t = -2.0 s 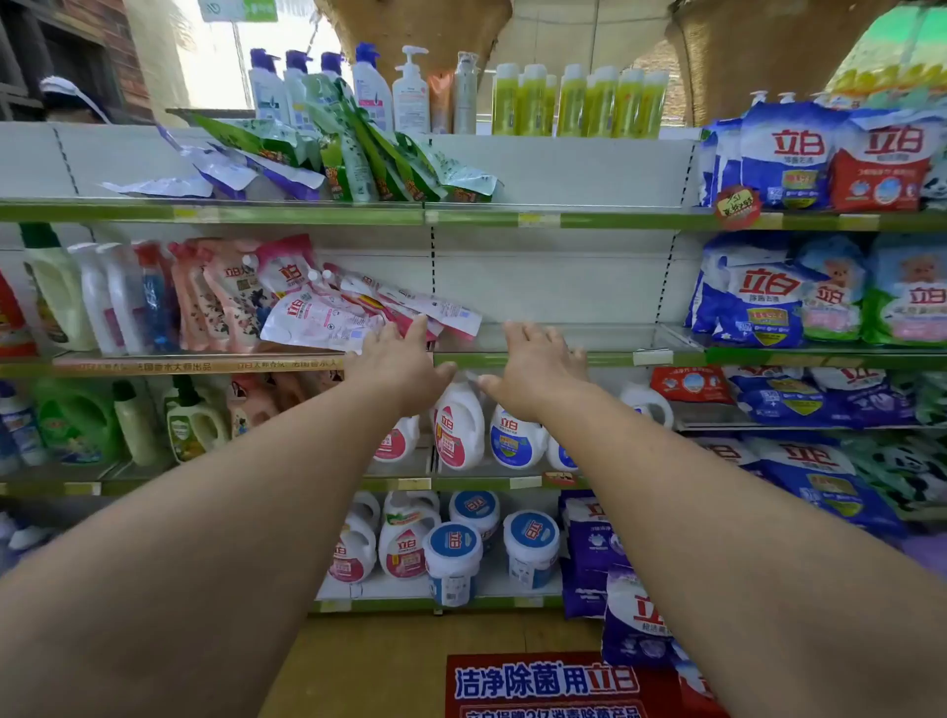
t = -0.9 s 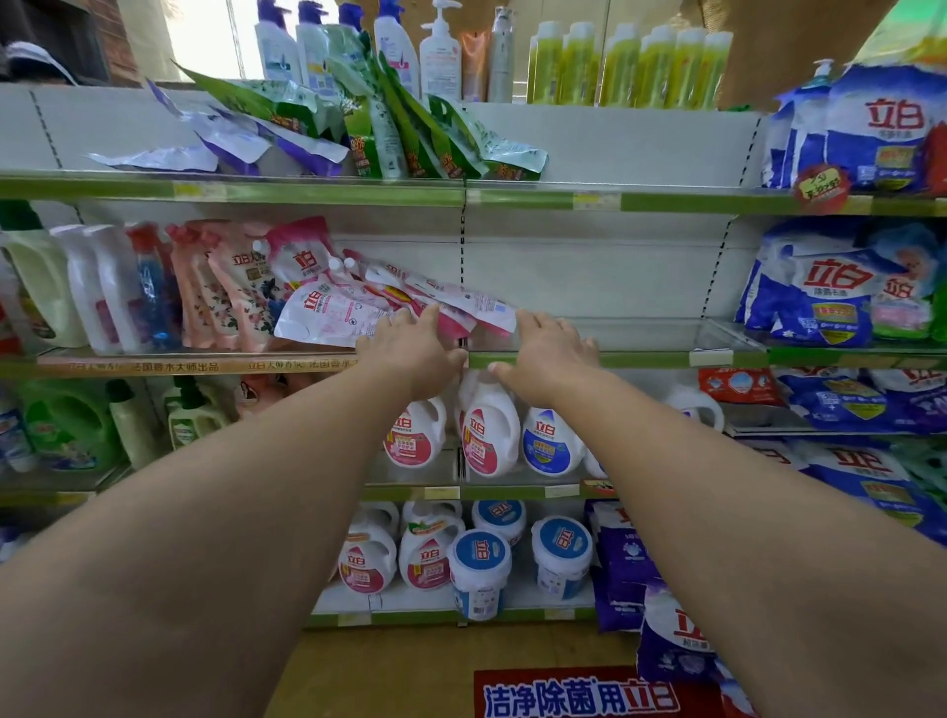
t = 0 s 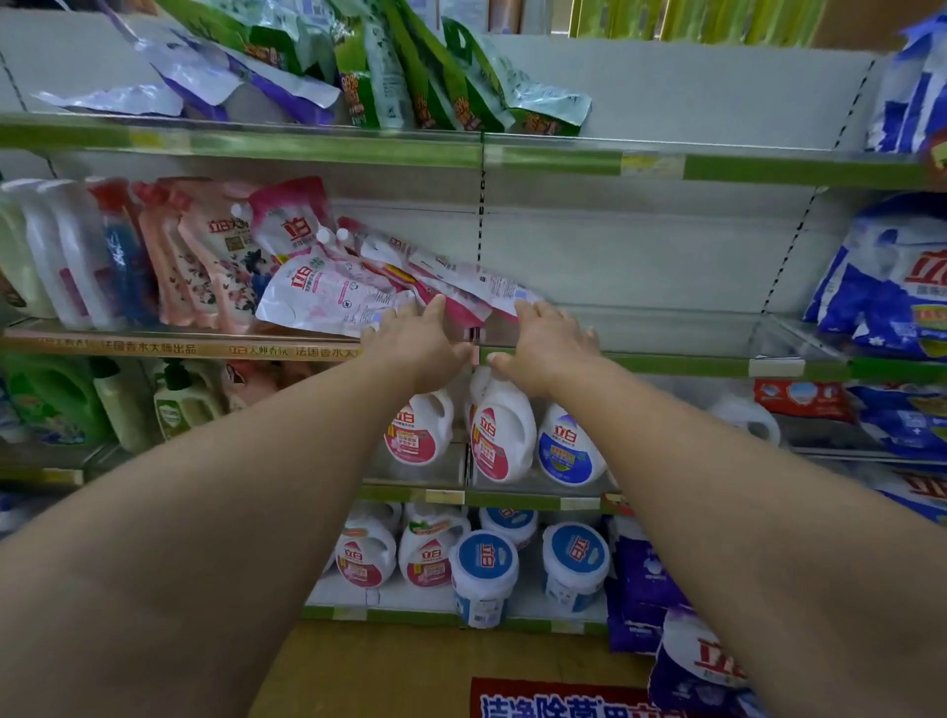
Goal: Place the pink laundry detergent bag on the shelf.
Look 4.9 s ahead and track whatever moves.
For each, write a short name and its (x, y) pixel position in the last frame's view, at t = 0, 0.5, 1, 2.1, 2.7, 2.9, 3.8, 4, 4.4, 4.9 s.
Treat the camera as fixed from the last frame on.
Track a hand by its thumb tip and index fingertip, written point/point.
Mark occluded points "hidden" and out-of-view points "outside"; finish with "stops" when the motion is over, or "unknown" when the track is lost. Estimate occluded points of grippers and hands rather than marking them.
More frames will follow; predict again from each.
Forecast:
pink laundry detergent pouch: (479, 284) (479, 284) (479, 284) (479, 284) (469, 279) (472, 280) (523, 252) (540, 254) (554, 268) (553, 270)
left hand: (469, 337)/(437, 286) (488, 321)/(458, 281) (467, 303)/(449, 267) (470, 294)/(461, 259) (470, 291)/(458, 258) (470, 290)/(457, 255) (503, 272)/(488, 267) (509, 278)/(486, 269) (536, 294)/(527, 289) (538, 298)/(529, 291)
right hand: (486, 349)/(516, 297) (506, 327)/(527, 286) (488, 309)/(509, 279) (482, 310)/(501, 270) (493, 318)/(493, 269) (493, 314)/(491, 274) (541, 278)/(541, 273) (551, 288)/(551, 277) (573, 293)/(567, 289) (590, 277)/(574, 290)

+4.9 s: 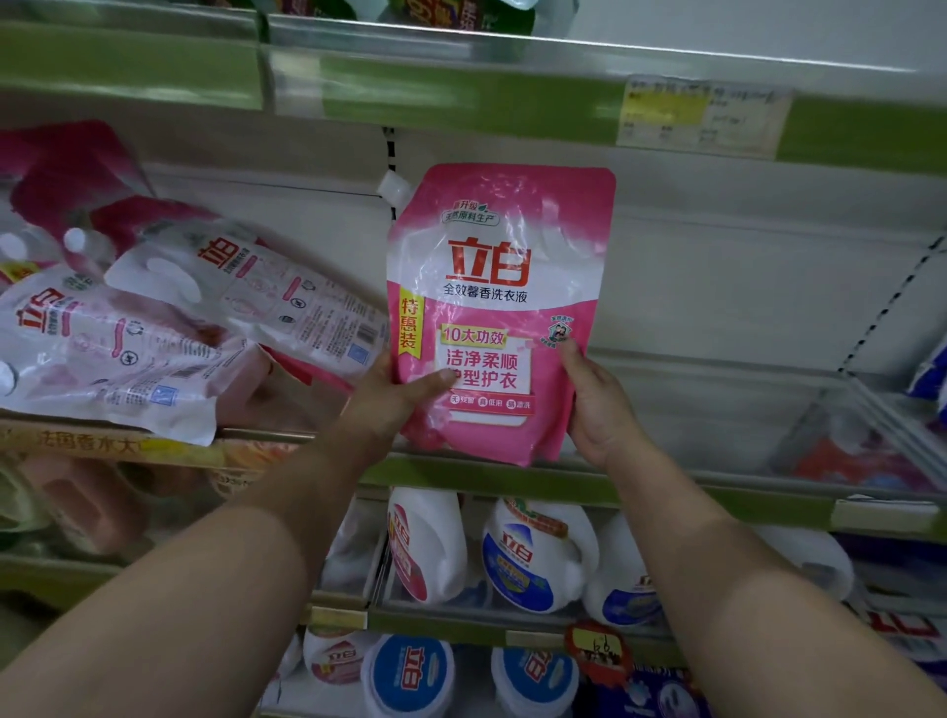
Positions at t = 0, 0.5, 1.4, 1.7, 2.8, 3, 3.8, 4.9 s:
pink laundry detergent pouch: (496, 311) (491, 308) (515, 305) (598, 314) (870, 307) (865, 301) (863, 293) (858, 297)
left hand: (454, 375)/(447, 351) (447, 370)/(439, 356) (440, 325)/(453, 337) (517, 326)/(528, 342) (778, 307)/(796, 319) (779, 300)/(797, 311) (769, 297)/(771, 314) (793, 387)/(740, 336)
right hand: (555, 340)/(532, 349) (569, 358)/(545, 365) (596, 350)/(573, 360) (670, 355)/(646, 362) (920, 334)/(885, 347) (908, 328)/(871, 339) (910, 322)/(872, 332) (839, 377)/(836, 357)

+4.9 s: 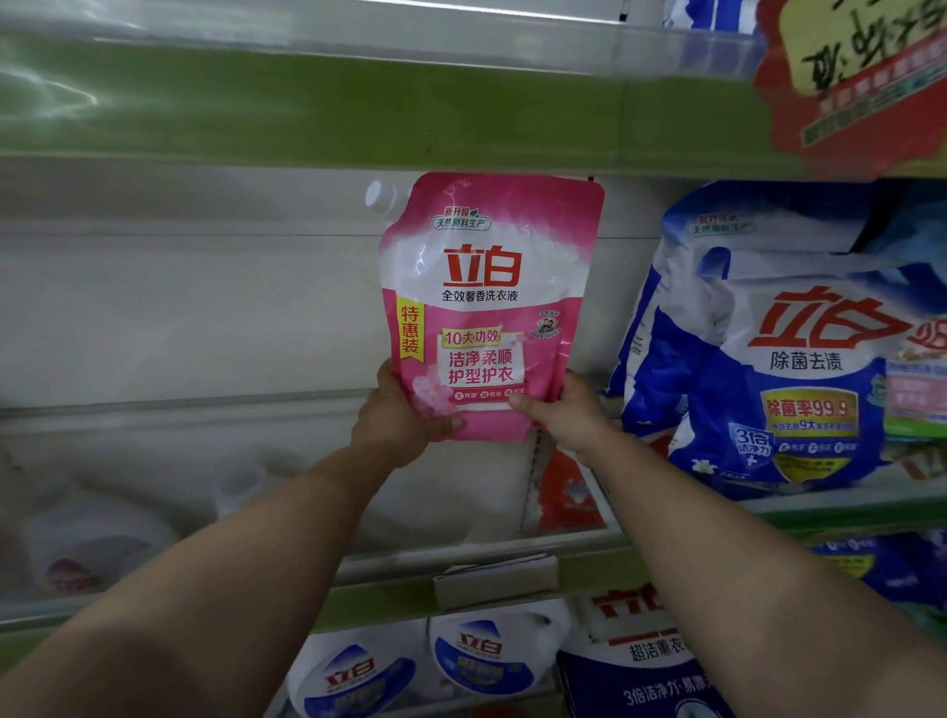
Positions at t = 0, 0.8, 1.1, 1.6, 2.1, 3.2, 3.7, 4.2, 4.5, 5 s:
pink laundry detergent pouch: (484, 306) (482, 313) (482, 317) (483, 319) (481, 322) (471, 184) stops
left hand: (463, 415)/(415, 360) (460, 412)/(413, 372) (457, 406)/(416, 373) (469, 401)/(447, 372) (472, 406)/(452, 376) (85, 469)/(86, 476) outside outside outside outside
right hand: (506, 397)/(515, 370) (508, 396)/(532, 373) (507, 398)/(539, 372) (511, 414)/(535, 370) (497, 418)/(526, 371) (164, 454)/(191, 439) outside outside outside outside

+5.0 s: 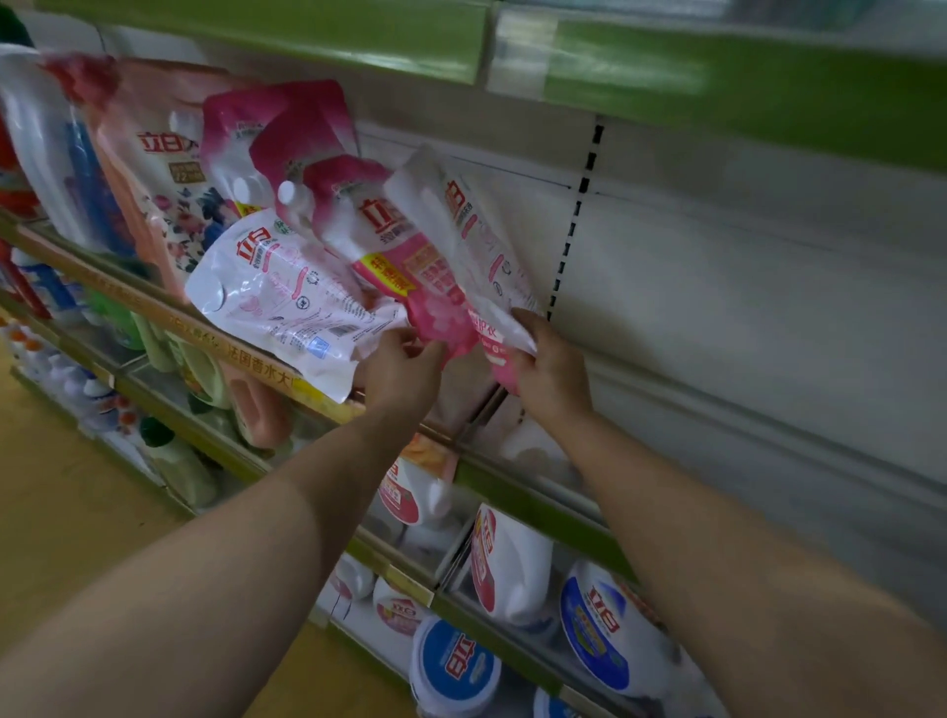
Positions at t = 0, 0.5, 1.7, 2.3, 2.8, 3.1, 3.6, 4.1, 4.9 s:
pink laundry detergent pouch: (473, 259) (598, 300) (713, 364) outside outside outside outside outside outside
left hand: (437, 336)/(428, 342) (483, 304)/(497, 321) (652, 408)/(637, 392) (874, 475)/(863, 470) outside outside outside outside outside
right hand: (511, 339)/(509, 308) (603, 366)/(591, 347) (789, 419)/(759, 427) outside outside outside outside outside outside

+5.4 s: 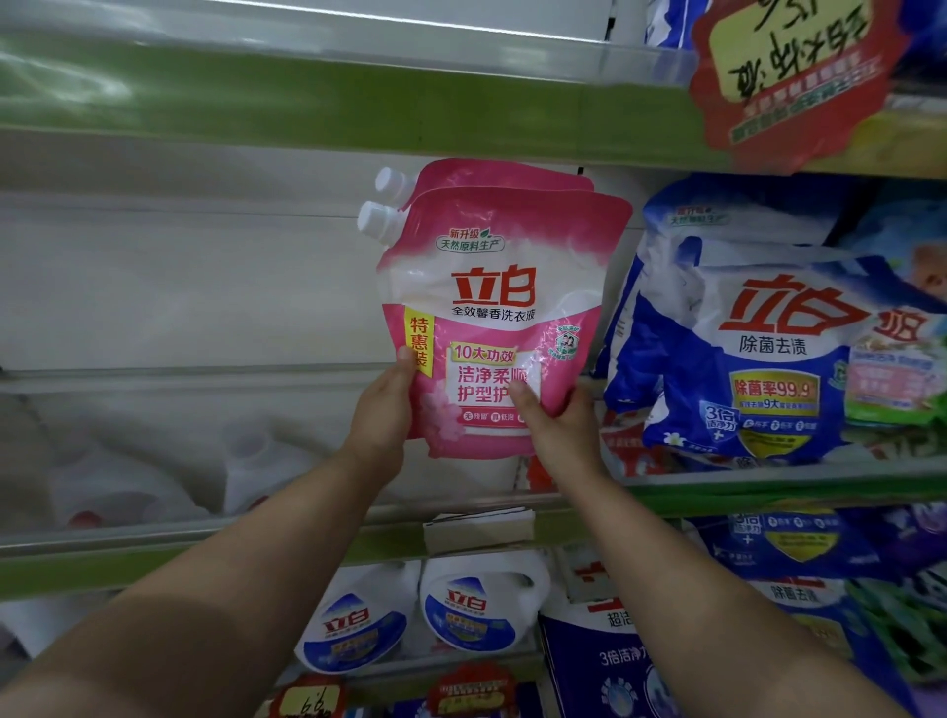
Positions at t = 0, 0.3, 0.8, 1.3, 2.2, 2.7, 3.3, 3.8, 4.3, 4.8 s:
pink laundry detergent pouch: (496, 321) (498, 320) (497, 321) (492, 320) (493, 300) stops
left hand: (408, 344)/(444, 360) (391, 332)/(432, 354) (395, 268)/(425, 284) (394, 286)/(424, 303) (489, 408)/(447, 336) (481, 414)/(440, 349) (464, 410)/(421, 361) (342, 420)/(301, 386) (45, 455)/outside outside
right hand: (510, 382)/(536, 373) (520, 380)/(538, 375) (608, 247)/(575, 279) (597, 287)/(578, 309) (483, 372)/(536, 329) (558, 372)/(538, 374) (554, 374)/(557, 370) (364, 392)/(375, 375) (67, 428)/(144, 382) outside

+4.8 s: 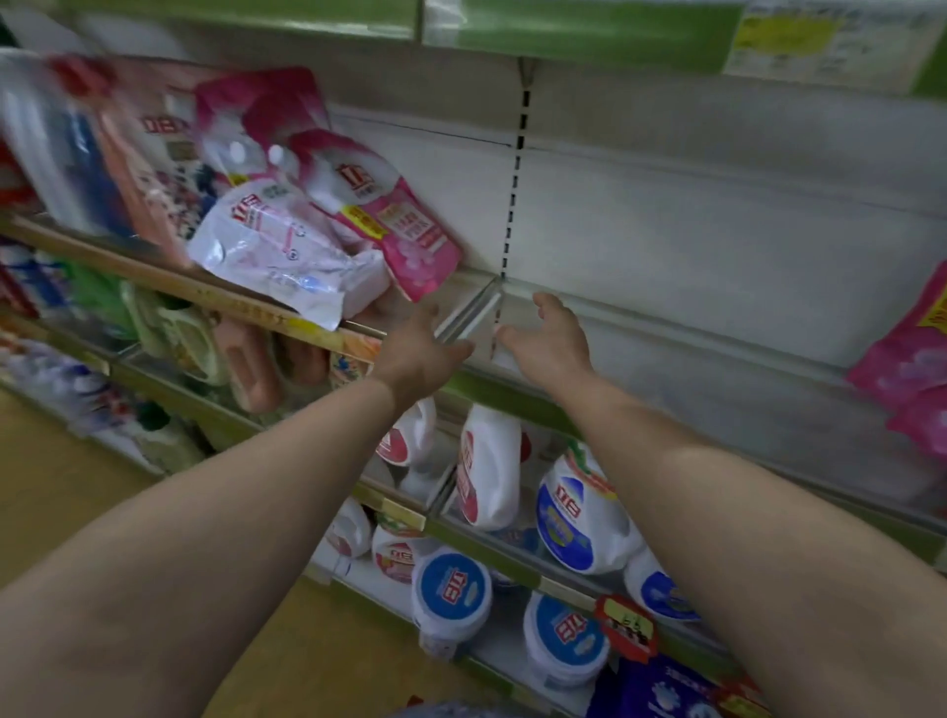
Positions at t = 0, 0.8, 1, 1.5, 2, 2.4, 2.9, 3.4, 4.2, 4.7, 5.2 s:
pink laundry detergent pouch: (374, 204) (374, 204) (374, 204) (384, 214) (393, 212) (438, 210) (492, 237) (499, 237) (568, 239) (566, 241) (573, 249)
left hand: (472, 337)/(433, 300) (377, 244)/(340, 235) (363, 225)/(344, 240) (381, 218)/(372, 235) (379, 226)/(380, 243) (415, 225)/(419, 221) (433, 224)/(445, 228) (444, 218)/(455, 226) (503, 226)/(512, 244) (526, 264)/(524, 276) (522, 258)/(525, 273)
right hand: (499, 322)/(531, 296) (418, 274)/(444, 247) (419, 267)/(449, 245) (423, 275)/(465, 258) (433, 271)/(480, 253) (459, 261)/(511, 251) (534, 230)/(582, 250) (539, 231)/(522, 247) (633, 245)/(611, 263) (632, 251)/(604, 268) (624, 259)/(607, 280)

